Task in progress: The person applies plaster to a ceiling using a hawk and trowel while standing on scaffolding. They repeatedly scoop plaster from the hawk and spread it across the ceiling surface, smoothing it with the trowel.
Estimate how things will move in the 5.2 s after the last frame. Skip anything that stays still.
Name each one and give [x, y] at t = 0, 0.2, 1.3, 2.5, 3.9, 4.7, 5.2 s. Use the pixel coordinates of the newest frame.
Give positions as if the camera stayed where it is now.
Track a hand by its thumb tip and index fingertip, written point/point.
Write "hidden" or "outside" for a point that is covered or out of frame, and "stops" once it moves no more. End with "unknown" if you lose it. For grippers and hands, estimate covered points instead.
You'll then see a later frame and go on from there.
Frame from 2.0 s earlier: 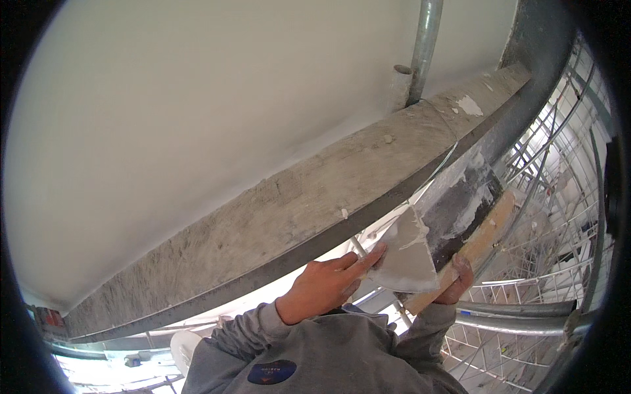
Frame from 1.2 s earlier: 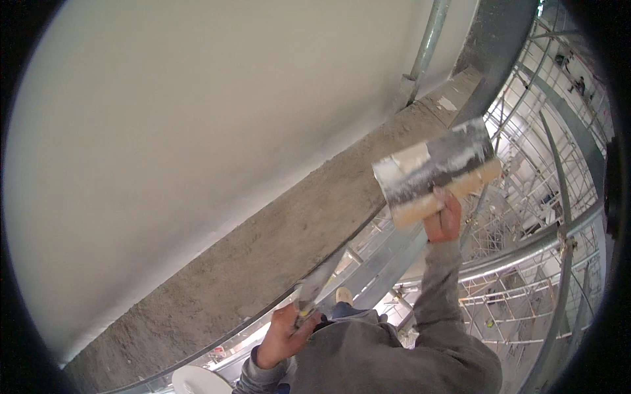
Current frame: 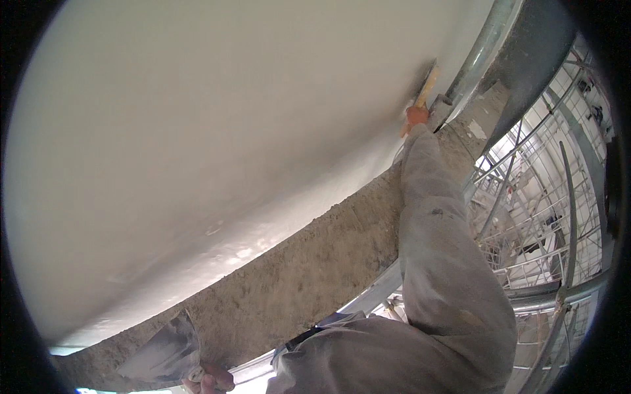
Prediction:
putty knife with yellow-black handle: [173, 357] [175, 354] [88, 379] [154, 372] [172, 357] [96, 390] hidden
wide plastering trowel with wooden grip: [422, 95] [425, 100] [262, 170] [302, 355] [384, 115] [255, 178] [101, 302]
left hand: [203, 374]/[202, 379] [200, 366]/[199, 372] outside outside [187, 382]/[198, 365] unknown
right hand: [411, 112]/[414, 108] [413, 130]/[413, 122] [248, 202]/[247, 195] [268, 377]/[256, 354] [373, 139]/[377, 131] [235, 209]/[238, 199] [130, 326]/[117, 325]

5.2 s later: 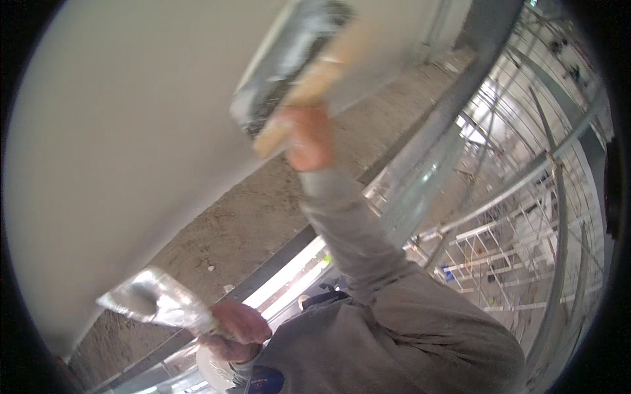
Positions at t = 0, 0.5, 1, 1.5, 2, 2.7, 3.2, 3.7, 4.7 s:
putty knife with yellow-black handle: [168, 303] [354, 172] [450, 120] [425, 144] [448, 154] [443, 161] [424, 169] [392, 167] [369, 139]
wide plastering trowel with wooden grip: [294, 71] [464, 131] [474, 168] [461, 145] [473, 135] [476, 133] [508, 149] [465, 89] [411, 34]
left hand: [203, 340]/[235, 317] [357, 211]/[360, 222] [447, 147]/[441, 154] [430, 161]/[422, 159] [436, 181]/[438, 153] [428, 192]/[428, 160] [412, 196]/[412, 171] [391, 192]/[390, 181] [386, 143]/[388, 153]
right hand: [285, 125]/[281, 114] [451, 168]/[455, 133] [465, 190]/[463, 178] [473, 156]/[470, 153] [475, 160]/[472, 155] [483, 157]/[474, 150] [514, 156]/[503, 147] [458, 107]/[457, 101] [406, 44]/[411, 37]

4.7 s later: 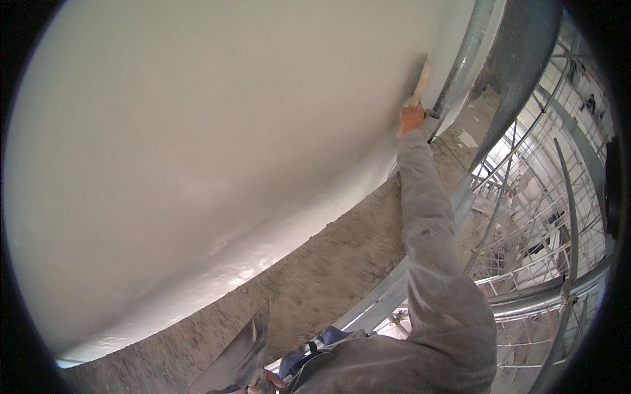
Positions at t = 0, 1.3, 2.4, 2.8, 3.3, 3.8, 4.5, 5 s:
putty knife with yellow-black handle: [242, 360] [141, 384] [186, 330] [182, 348] [157, 370] [101, 382] hidden outside
wide plastering trowel with wooden grip: [417, 91] [168, 345] [451, 113] [411, 102] [401, 115] [314, 165] [147, 262] outside
left hand: [255, 378]/[270, 374] outside [188, 370]/[212, 355] [192, 383]/[233, 376] outside/[196, 390] unknown
right hand: [406, 107]/[417, 94] [204, 379]/[191, 371] [427, 144]/[432, 131] [398, 120]/[407, 114] [390, 144]/[390, 139] [308, 202]/[303, 193] [146, 282]/[143, 267] outside

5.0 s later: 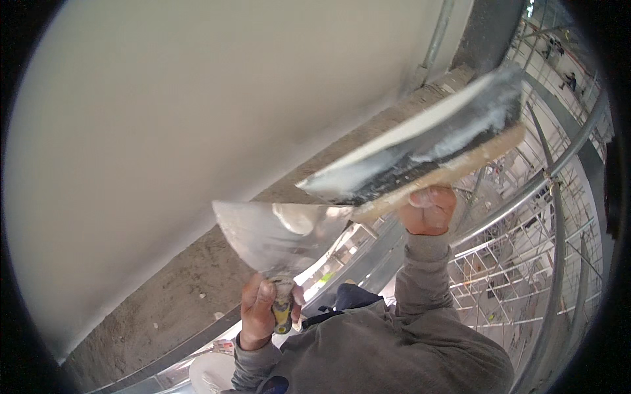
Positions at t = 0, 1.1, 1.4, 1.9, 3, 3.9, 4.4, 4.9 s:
putty knife with yellow-black handle: [281, 244] [452, 170] [451, 172] [446, 127] [461, 123] [454, 145] [454, 216] [383, 238]
wide plastering trowel with wooden grip: [424, 148] [495, 202] [496, 199] [499, 205] [489, 211] [485, 219] [478, 231] [476, 184]
left hand: [264, 284]/[290, 280] [447, 180]/[446, 188] [450, 184]/[447, 192] [439, 135]/[435, 143] [451, 137]/[450, 142] [449, 167]/[443, 170] [432, 215]/[453, 209] [375, 251]/[385, 233]
right hand: [419, 198]/[422, 159] [506, 211]/[500, 201] [503, 207]/[501, 199] [500, 212]/[497, 212] [491, 219]/[486, 216] [490, 234]/[484, 227] [487, 243]/[481, 236] [476, 198]/[473, 195]

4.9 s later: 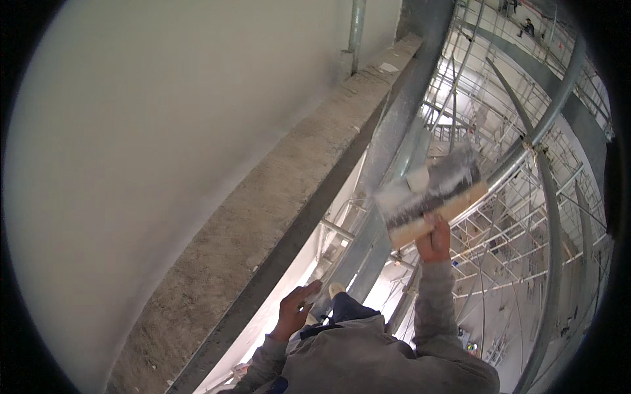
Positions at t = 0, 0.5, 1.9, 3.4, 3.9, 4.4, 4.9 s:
putty knife with yellow-black handle: [317, 288] [270, 287] [253, 299] [160, 326] [139, 298] [154, 313] [141, 314]
wide plastering trowel with wooden grip: [430, 197] [351, 34] [300, 56] [248, 251] [323, 50] [323, 46] [313, 73]
left hand: [312, 302]/[317, 283] [286, 289]/[285, 285] [274, 304]/[276, 294] [172, 366]/[184, 350] [161, 326]/[166, 310] [187, 327]/[186, 312] [165, 335]/[182, 326]
right hand: [431, 217]/[427, 211] [345, 46]/[353, 45] [291, 77]/[294, 72] [217, 297]/[204, 270] [314, 80]/[316, 76] [321, 64]/[325, 51] [316, 99]/[313, 96]

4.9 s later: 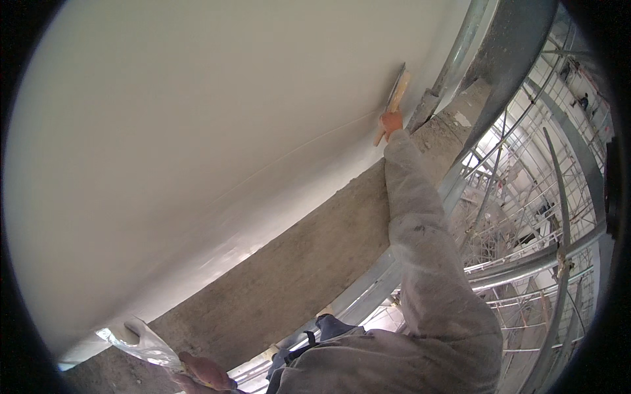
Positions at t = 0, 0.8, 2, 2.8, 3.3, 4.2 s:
putty knife with yellow-black handle: [146, 345] [97, 380] [324, 339] [354, 287] [232, 339] [225, 380]
wide plastering trowel with wooden grip: [394, 100] [240, 182] [474, 275] [439, 261] [376, 314] [273, 356]
left hand: [172, 372]/[191, 364] outside [323, 376]/[328, 373] [352, 335]/[360, 316] [257, 375]/[262, 367] [211, 381]/[199, 379]
right hand: [388, 129]/[386, 125] [222, 210]/[234, 182] [445, 308]/[452, 281] [438, 295]/[443, 280] [406, 322]/[393, 309] [298, 367]/[286, 356]

